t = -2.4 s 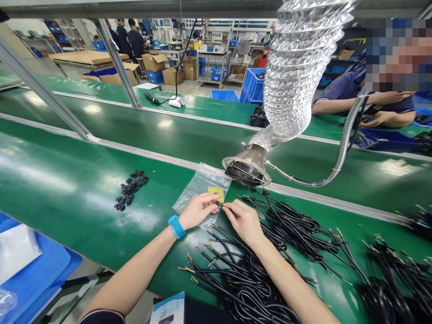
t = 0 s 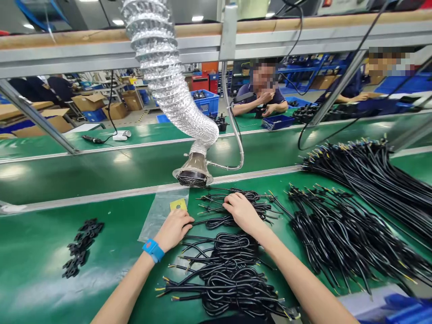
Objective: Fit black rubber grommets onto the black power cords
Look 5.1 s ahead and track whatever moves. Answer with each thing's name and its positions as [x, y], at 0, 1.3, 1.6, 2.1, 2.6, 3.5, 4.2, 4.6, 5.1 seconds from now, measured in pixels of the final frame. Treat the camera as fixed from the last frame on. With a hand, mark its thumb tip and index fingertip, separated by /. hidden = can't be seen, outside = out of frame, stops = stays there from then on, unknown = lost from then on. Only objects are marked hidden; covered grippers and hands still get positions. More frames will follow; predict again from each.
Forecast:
coiled black power cord: [228, 221] [240, 208] stops
coiled black power cord: hidden hidden hidden [219, 245] [220, 249] [218, 243] [218, 242] [209, 230] [207, 226]
small black rubber grommet: hidden hidden hidden [76, 267] [95, 260] [189, 212] [187, 212] [174, 206] [172, 205]
left hand: [191, 223]/[194, 223] [206, 205]/[211, 199] [135, 215]/[138, 213] [81, 260]/[78, 258] [105, 246]/[108, 242] [191, 204]/[199, 214] [190, 204]/[197, 214] [176, 197]/[183, 204] [173, 196]/[180, 200]
right hand: [226, 204]/[223, 208] [244, 200]/[243, 191] [209, 239]/[207, 227] [200, 239]/[197, 237] [201, 235]/[201, 235] [194, 220]/[198, 222] [194, 222]/[197, 226] [207, 234]/[204, 228] [209, 231]/[204, 222]

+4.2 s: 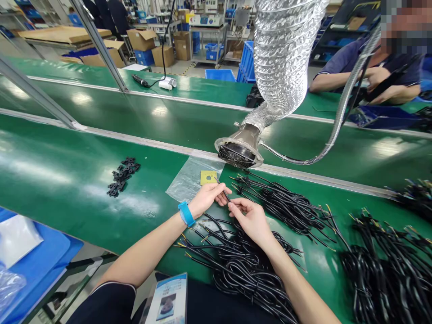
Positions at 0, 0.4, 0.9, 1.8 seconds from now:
coiled black power cord: [250, 234] [239, 216] [239, 211] [234, 205]
small black rubber grommet: [222, 189] [210, 177] [208, 175] [201, 169]
left hand: [230, 183]/[231, 194] [215, 168]/[219, 178] [212, 166]/[217, 173] [203, 161]/[208, 168]
right hand: [228, 203]/[226, 205] [234, 218]/[231, 209] [239, 217]/[234, 205] [239, 203]/[229, 211]

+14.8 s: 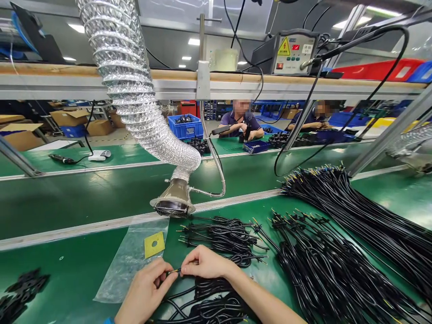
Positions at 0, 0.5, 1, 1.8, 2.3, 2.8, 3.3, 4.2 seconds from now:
coiled black power cord: [215, 286] [218, 282] [213, 283] [211, 276] [205, 278] [203, 279] [200, 289] [217, 283]
right hand: [180, 271]/[177, 277] [181, 275]/[176, 273] [183, 258]/[180, 265] [171, 240]/[167, 239] [168, 242]/[166, 244] [165, 246]/[166, 250] [169, 241]/[167, 243] [202, 232]/[196, 235]

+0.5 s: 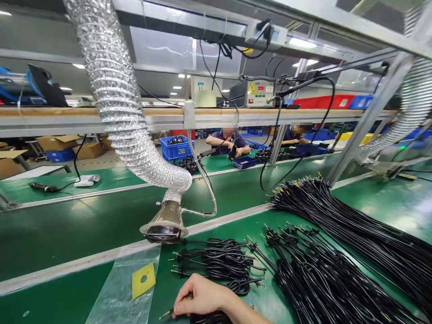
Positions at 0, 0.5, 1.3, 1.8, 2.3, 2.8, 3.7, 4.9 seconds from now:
coiled black power cord: [215, 318] [210, 320] [208, 311] [203, 314] [200, 316] outside [213, 318] [208, 313]
right hand: [174, 313]/[169, 312] [175, 291]/[173, 301] [163, 270]/[158, 269] [160, 272]/[157, 276] [156, 279]/[157, 284] [160, 271]/[159, 274] [195, 257]/[190, 261] [190, 262]/[186, 270]

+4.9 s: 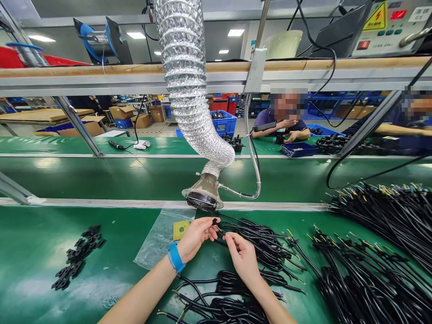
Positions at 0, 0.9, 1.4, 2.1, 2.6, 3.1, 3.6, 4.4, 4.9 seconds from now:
bunch of coiled black cords: [260, 243] [260, 243] [260, 243] [260, 243] [260, 243] [260, 243] [246, 241] [250, 228] [253, 235]
small black rubber grommet: [215, 222] [221, 236] [224, 237] [223, 240] [222, 240] [221, 242] hidden hidden hidden
left hand: [216, 219]/[221, 219] [224, 241]/[220, 237] [228, 241]/[225, 239] [227, 246]/[226, 241] [224, 245]/[223, 239] [221, 241]/[221, 244] [209, 244]/[212, 244] [219, 237]/[220, 235] [194, 281]/[192, 279]
right hand: [226, 234]/[220, 238] [227, 240]/[220, 245] [225, 237]/[225, 252] [223, 239]/[225, 254] [221, 241]/[224, 257] [220, 244]/[220, 251] [240, 266]/[239, 221] [253, 242]/[252, 209] [251, 248]/[256, 223]

